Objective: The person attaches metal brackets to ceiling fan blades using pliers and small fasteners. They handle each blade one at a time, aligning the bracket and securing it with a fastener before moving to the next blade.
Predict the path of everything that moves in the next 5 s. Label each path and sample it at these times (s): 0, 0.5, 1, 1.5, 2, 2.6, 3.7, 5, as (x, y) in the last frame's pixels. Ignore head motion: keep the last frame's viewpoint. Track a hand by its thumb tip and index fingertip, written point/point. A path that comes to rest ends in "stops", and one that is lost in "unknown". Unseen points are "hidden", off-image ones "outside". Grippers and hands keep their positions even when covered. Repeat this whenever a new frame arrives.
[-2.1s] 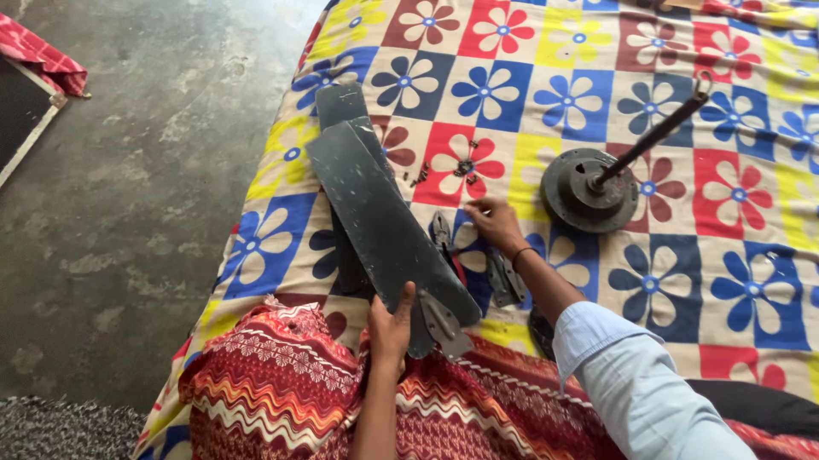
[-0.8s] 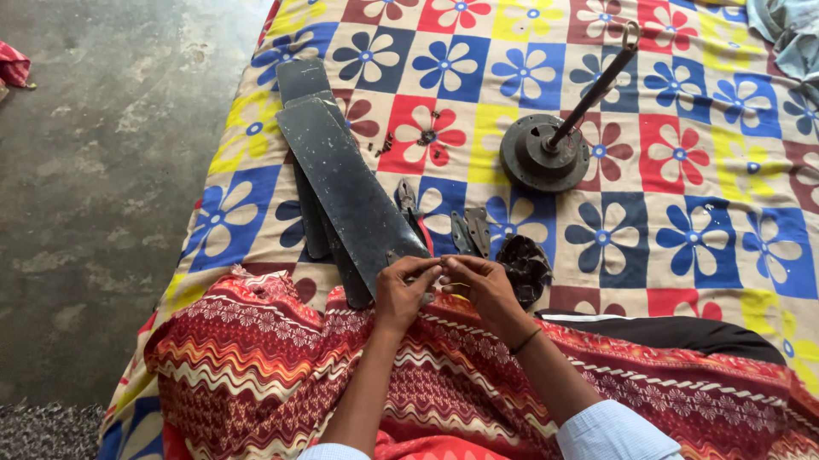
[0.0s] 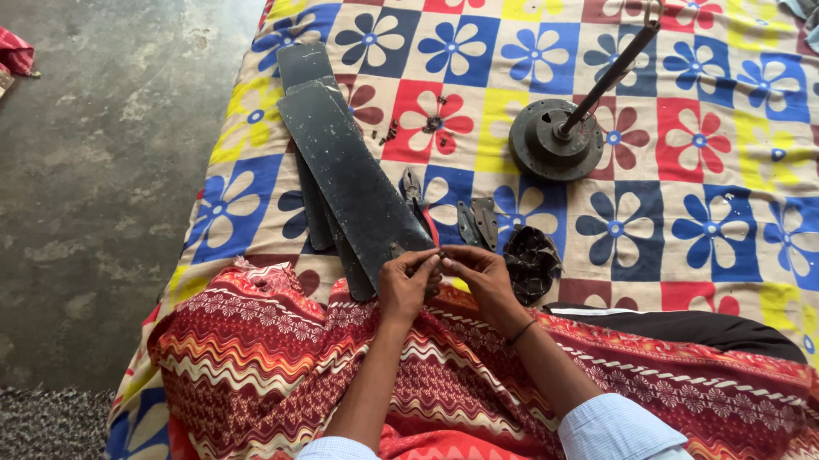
dark fan blade with metal bracket: (353, 188) (353, 188) (353, 188) (353, 188) (354, 185) (358, 183) (365, 166) (447, 174)
small metal bolt: (440, 253) (439, 255) (439, 255) (402, 263) (413, 267) hidden hidden hidden
left hand: (436, 257)/(438, 250) (435, 257)/(437, 251) (433, 256)/(435, 251) (398, 262)/(396, 259) (410, 265)/(412, 262) (417, 257)/(415, 252) (337, 252)/(340, 256) (390, 259)/(396, 251)
right hand: (451, 262)/(445, 251) (449, 260)/(442, 254) (450, 262)/(446, 253) (465, 271)/(466, 265) (439, 264)/(432, 258) (442, 252)/(435, 247) (474, 271)/(471, 265) (401, 251)/(391, 242)

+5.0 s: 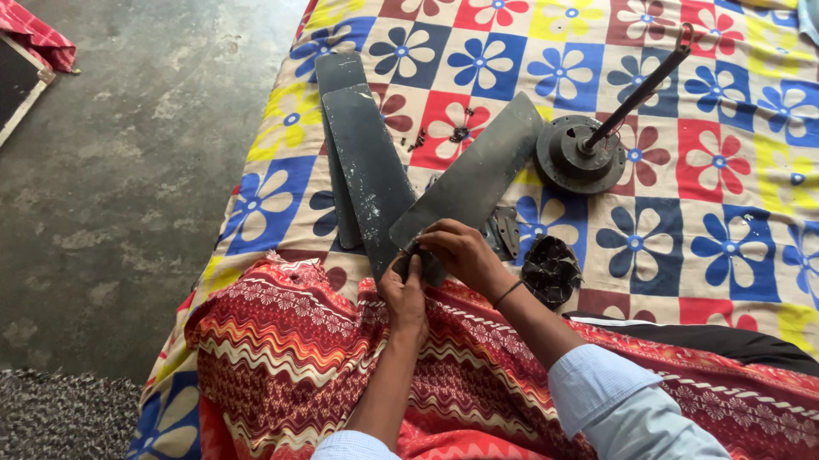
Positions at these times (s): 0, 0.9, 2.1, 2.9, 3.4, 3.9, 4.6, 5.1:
dark fan blade with metal bracket: (473, 176) (479, 175) (480, 174) (484, 175) (484, 177) (488, 178) stops
left hand: (415, 256)/(420, 249) (419, 255)/(421, 246) (426, 254)/(430, 246) (427, 255)/(424, 247) (429, 256)/(424, 248) stops
right hand: (429, 248)/(420, 239) (430, 245)/(430, 239) (436, 250)/(429, 239) (447, 250)/(449, 255) (447, 254)/(447, 247) (447, 249)/(452, 245) (441, 241)/(442, 257) (440, 237)/(440, 250)

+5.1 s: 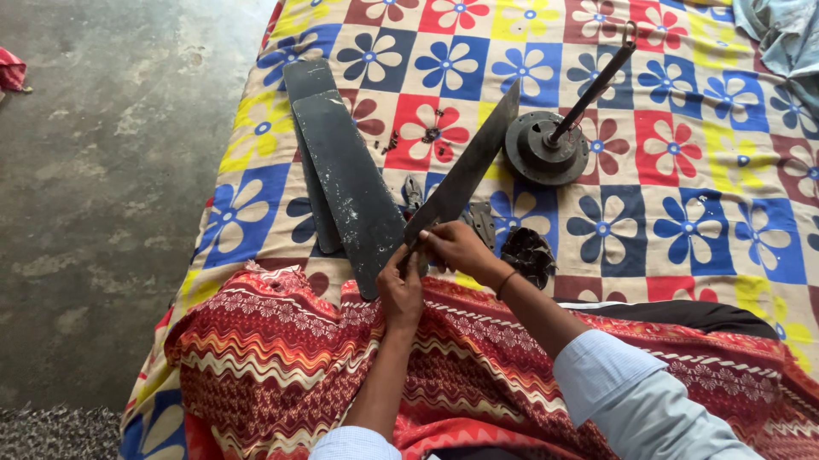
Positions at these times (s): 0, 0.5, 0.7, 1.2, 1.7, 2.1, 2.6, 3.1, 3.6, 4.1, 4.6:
dark fan blade with metal bracket: (466, 170) (467, 169) (469, 171) (469, 172) (468, 175) (470, 174) (473, 172) (460, 174) (362, 155) (344, 164) (351, 168)
left hand: (415, 253)/(412, 243) (418, 249)/(413, 241) (420, 252)/(414, 242) (419, 253)/(415, 243) (421, 250)/(423, 236) (421, 254)/(423, 237) (427, 253)/(425, 239) (411, 253)/(417, 241) (347, 247)/(345, 244) (341, 248)/(336, 244) (363, 257)/(349, 251)
right hand: (419, 234)/(421, 247) (425, 236)/(427, 255) (430, 246)/(430, 238) (432, 250)/(433, 243) (428, 243)/(430, 255) (432, 245)/(429, 246) (441, 251)/(436, 242) (433, 231)/(430, 246) (475, 223)/(474, 226) (467, 246)/(466, 246) (450, 212)/(451, 212)

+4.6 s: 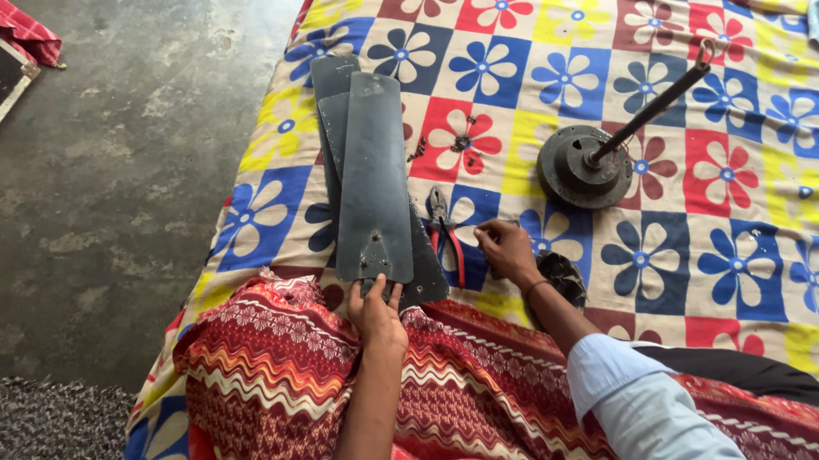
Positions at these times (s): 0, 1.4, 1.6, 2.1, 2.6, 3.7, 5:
dark fan blade with metal bracket: (374, 179) (398, 184) (398, 184) (398, 184) (398, 184) (398, 184) (392, 189)
small metal bolt: (476, 230) (467, 288) (469, 287) (473, 283) (472, 283) (470, 284) hidden
left hand: (381, 277)/(366, 268) (461, 282)/(470, 283) (466, 284)/(474, 283) (467, 280)/(470, 276) (466, 281)/(472, 278) (465, 280)/(469, 280) (394, 286)/(402, 283)
right hand: (477, 231)/(478, 230) (471, 291)/(469, 280) (478, 290)/(472, 280) (481, 286)/(477, 275) (480, 290)/(478, 275) (479, 287)/(474, 277) (439, 259)/(438, 261)

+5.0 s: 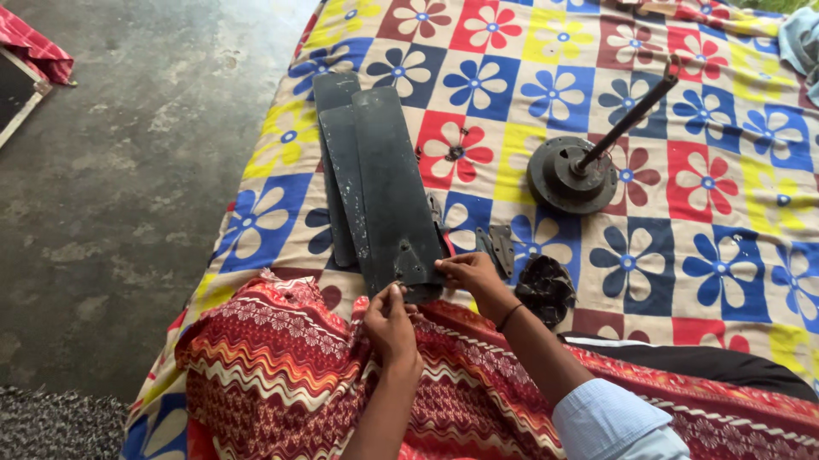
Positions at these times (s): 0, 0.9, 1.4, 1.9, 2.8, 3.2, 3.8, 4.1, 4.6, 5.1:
dark fan blade with metal bracket: (394, 195) (407, 210) (421, 201) (459, 192) (441, 193) (417, 203) stops
left hand: (395, 288)/(402, 286) (422, 294)/(423, 290) (447, 287)/(452, 286) (466, 286)/(465, 282) (462, 283)/(459, 279) (464, 292)/(454, 278) stops
right hand: (438, 263)/(437, 266) (472, 283)/(462, 280) (480, 276)/(465, 280) (474, 289)/(466, 297) (468, 283)/(459, 289) (479, 275)/(473, 277) (463, 288)/(459, 277) (462, 290)/(460, 282) (462, 289)/(463, 281) (462, 288)/(454, 280)

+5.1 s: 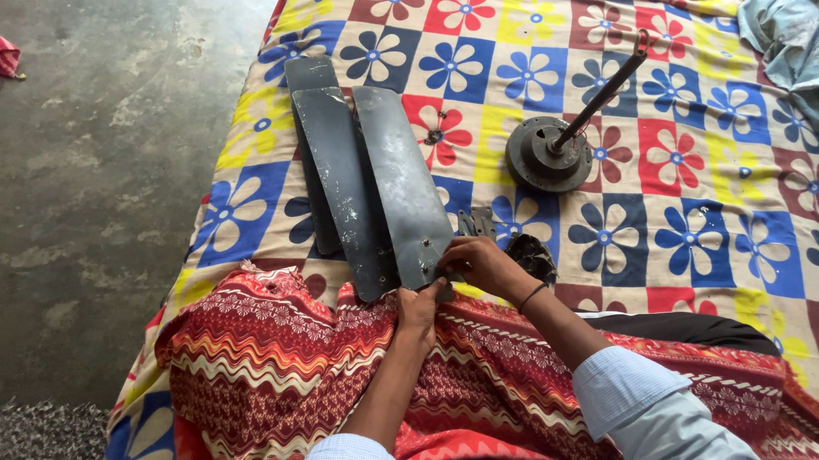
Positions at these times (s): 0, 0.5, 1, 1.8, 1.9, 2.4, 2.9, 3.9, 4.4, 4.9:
dark fan blade with metal bracket: (402, 185) (400, 183) (400, 181) (405, 181) (407, 179) (408, 180) (409, 164) (424, 156) (473, 152) (508, 183)
left hand: (445, 278)/(437, 265) (444, 278)/(435, 266) (444, 277)/(437, 266) (445, 279)/(438, 272) (444, 279)/(437, 271) (446, 281)/(435, 276) (445, 281)/(441, 274) (447, 282)/(443, 281) (454, 287)/(449, 282) (453, 293)/(457, 289)
right hand: (447, 270)/(439, 263) (446, 271)/(438, 260) (443, 270)/(437, 264) (457, 268)/(454, 260) (456, 268)/(459, 268) (461, 264)/(460, 262) (460, 270)/(463, 271) (449, 276)/(454, 267) (457, 278)/(459, 278) (467, 296)/(470, 300)

